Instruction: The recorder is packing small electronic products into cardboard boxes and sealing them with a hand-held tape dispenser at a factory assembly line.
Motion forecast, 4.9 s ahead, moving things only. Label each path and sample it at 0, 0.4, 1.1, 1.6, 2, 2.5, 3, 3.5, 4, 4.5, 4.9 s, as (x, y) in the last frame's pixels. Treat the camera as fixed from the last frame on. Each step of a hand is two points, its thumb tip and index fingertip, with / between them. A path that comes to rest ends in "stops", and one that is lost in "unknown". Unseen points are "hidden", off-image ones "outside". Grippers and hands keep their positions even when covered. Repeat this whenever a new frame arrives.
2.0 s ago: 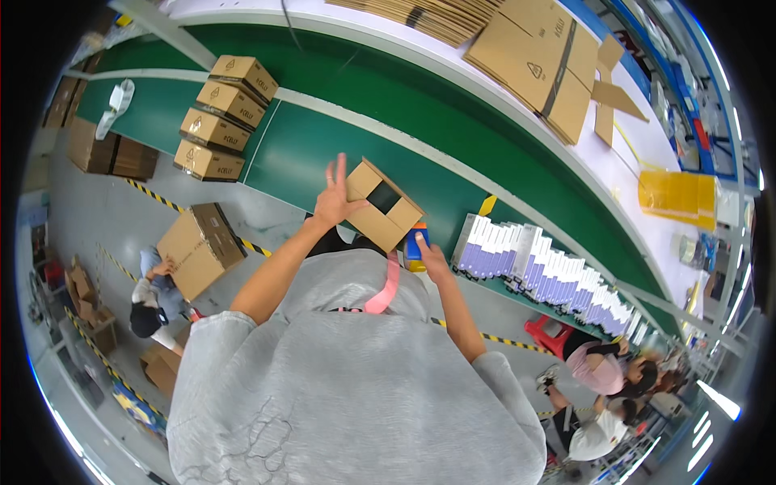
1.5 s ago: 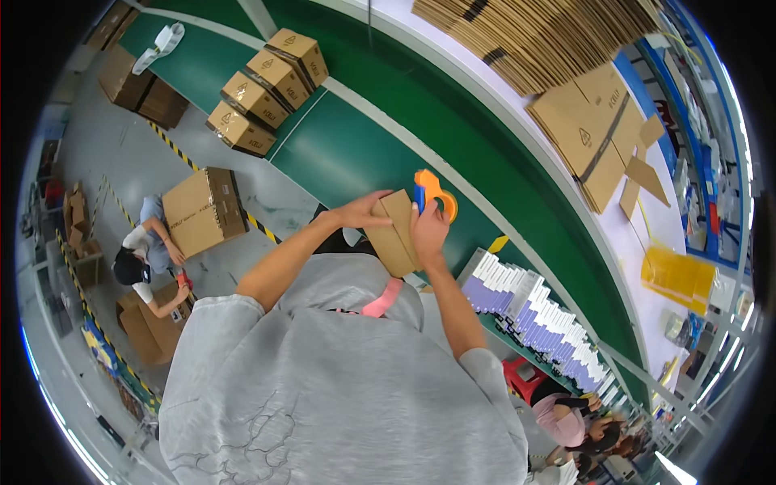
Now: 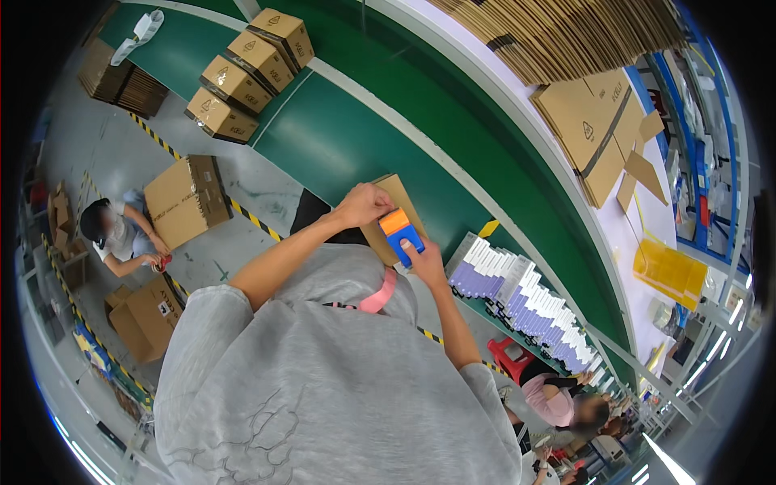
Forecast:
small brown cardboard box: (392, 216) (392, 216) (392, 216) (392, 216) (392, 216) (391, 218) (399, 222) (407, 226) (404, 227) (397, 214) (378, 181)
blue and orange tape dispenser: (401, 236) (394, 240) (403, 233) (401, 223) (402, 224) (398, 225) (398, 234) (430, 306) (410, 267) (426, 226) (427, 217)
left hand: (388, 210)/(389, 210) (381, 213)/(384, 212) (382, 170)/(381, 172) (385, 172)/(381, 171) (386, 176)/(384, 171) (378, 184)/(376, 190) (401, 187)/(407, 175) (397, 181)/(404, 173) (385, 173)/(389, 175) (344, 166)/(348, 161) (355, 184)/(355, 177)
right hand: (402, 243)/(405, 244) (399, 241)/(402, 240) (407, 231)/(406, 250) (405, 220)/(409, 240) (406, 219)/(409, 238) (400, 222)/(404, 237) (399, 233)/(398, 247) (431, 303)/(427, 319) (402, 268)/(405, 280) (411, 236)/(418, 230) (517, 320)/(513, 333)

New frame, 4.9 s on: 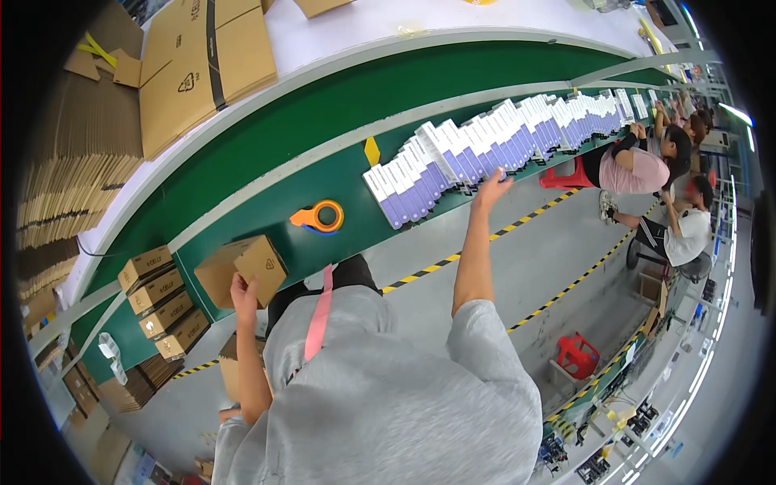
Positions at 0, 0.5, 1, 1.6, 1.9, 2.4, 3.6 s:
small brown cardboard box: (240, 273) (249, 275) (258, 270) (266, 265) (261, 271) (268, 263) (281, 273)
bunch of white and purple product packs: (449, 152) (450, 144) (445, 145) (281, 232) (240, 282) (261, 266) (279, 268)
left hand: (255, 276)/(251, 272) (283, 279)/(275, 277) (298, 267)/(289, 266) (239, 274)/(232, 267) (245, 284)/(244, 276) (250, 278)/(248, 270) (263, 296)/(251, 285)
right hand: (496, 167)/(511, 177) (450, 154)/(487, 138) (438, 163)/(467, 129) (302, 250)/(302, 193) (269, 293)/(238, 257) (282, 285)/(259, 270) (294, 275)/(303, 273)

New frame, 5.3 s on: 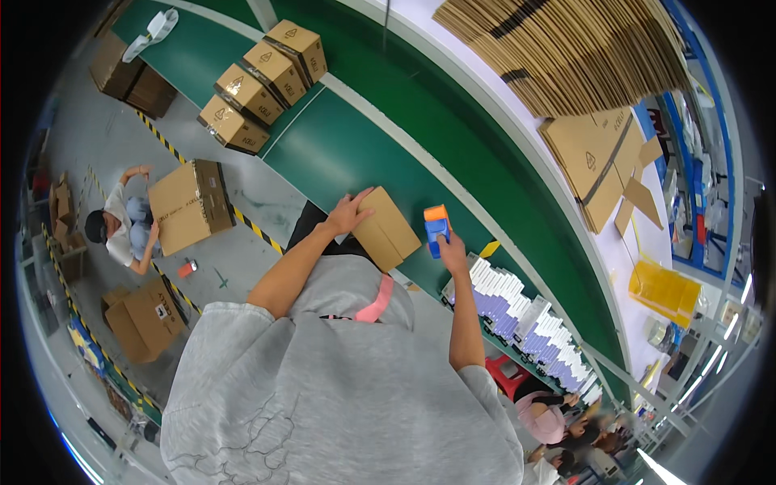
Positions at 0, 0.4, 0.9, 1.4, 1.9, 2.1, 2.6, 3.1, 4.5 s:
blue and orange tape dispenser: (436, 230) (399, 252) (409, 247) (405, 238) (407, 246) (395, 235) (391, 234) (396, 236) (406, 281)
left hand: (372, 211)/(369, 186) (370, 209)/(368, 193) (397, 228)/(396, 232) (383, 217)/(385, 217) (362, 192)/(366, 191) (357, 187)/(358, 186) (357, 194)/(359, 191) (371, 198)/(371, 197) (377, 192)/(375, 187)
right hand: (438, 230)/(440, 235) (399, 252)/(402, 257) (407, 251)/(410, 258) (404, 237)/(409, 251) (406, 242)/(409, 257) (393, 228)/(399, 246) (388, 230)/(398, 248) (390, 228)/(394, 244) (404, 272)/(417, 284)

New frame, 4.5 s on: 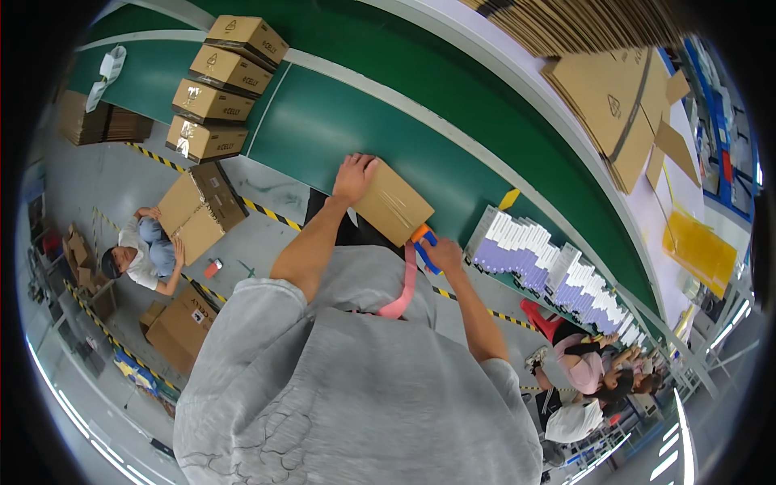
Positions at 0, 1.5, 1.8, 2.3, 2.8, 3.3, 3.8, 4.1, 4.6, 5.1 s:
small brown cardboard box: (390, 202) (313, 161) (319, 161) (271, 83) stops
blue and orange tape dispenser: (424, 247) (363, 194) (358, 221) (358, 211) (389, 209) (420, 221) (416, 223) (429, 229) (459, 234) (467, 239)
small brown cardboard box: (615, 107) (615, 107) (615, 107) (615, 107) (615, 107) (615, 107) (615, 107) (615, 107) (625, 85) (727, 202)
left hand: (374, 163)/(372, 157) (335, 186)/(314, 123) (329, 180)/(326, 123) (275, 94)/(291, 65) outside outside (445, 479)/(431, 454) (607, 211)/(627, 192) (595, 131)/(619, 89) (672, 196)/(706, 192)
right hand: (420, 240)/(436, 249) (369, 187)/(363, 186) (368, 214)/(357, 212) (365, 207)/(353, 204) (395, 203)/(383, 205) (428, 213)/(415, 213) (422, 226)/(405, 229) (438, 230)/(419, 227) (468, 236)/(451, 238) (490, 231)/(471, 227)

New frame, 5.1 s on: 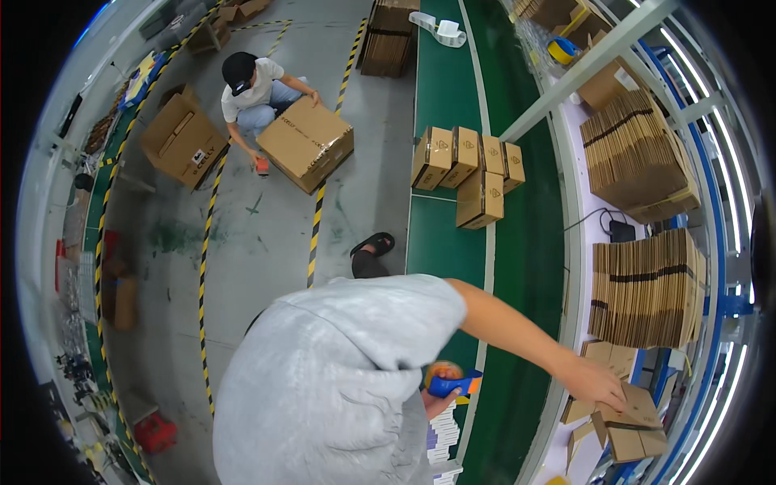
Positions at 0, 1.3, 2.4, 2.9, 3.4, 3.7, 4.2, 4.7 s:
blue and orange tape dispenser: (451, 382) (455, 386) (439, 386) (420, 382) (427, 393) (471, 371) (468, 355) (453, 364)
small brown cardboard box: (630, 422) (446, 359) (439, 342) (436, 349) (441, 351) (439, 352) (430, 348) (429, 348)
left hand: (603, 409)/(622, 411) (417, 347)/(416, 341) (437, 326)/(459, 306) (418, 353)/(431, 318) (447, 342)/(452, 318) (448, 339)/(452, 320) (458, 329)/(451, 324) (451, 335)/(444, 322)
right hand: (470, 390)/(461, 378) (468, 379)/(457, 374) (433, 380)/(437, 381) (421, 366)/(414, 369) (427, 387)/(424, 389) (467, 368)/(464, 369) (459, 350)/(461, 359) (462, 367)/(450, 370)

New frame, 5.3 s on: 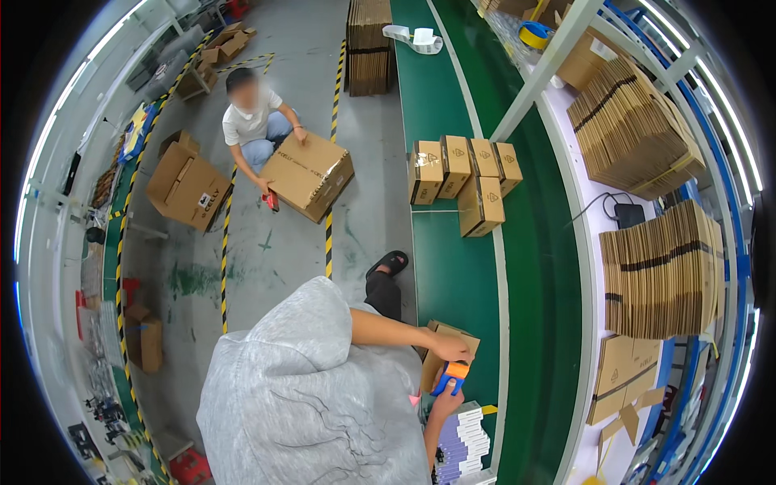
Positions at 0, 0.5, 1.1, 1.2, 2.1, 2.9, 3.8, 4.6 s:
blue and orange tape dispenser: (450, 380) (449, 376) (444, 377) (442, 382) (449, 381) (445, 383) (401, 404) (416, 396)
left hand: (468, 363)/(462, 360) (467, 356)/(462, 355) (463, 325)/(460, 322) (469, 319)/(468, 316) (462, 336)/(463, 325) (475, 357)/(464, 350) (473, 349)/(466, 340) (448, 321)/(436, 313)
right hand: (453, 379)/(446, 384) (451, 377)/(443, 381) (448, 378)/(437, 390) (445, 380)/(433, 393) (456, 377)/(442, 389) (453, 377)/(438, 389) (410, 402)/(397, 414) (426, 381)/(428, 389)

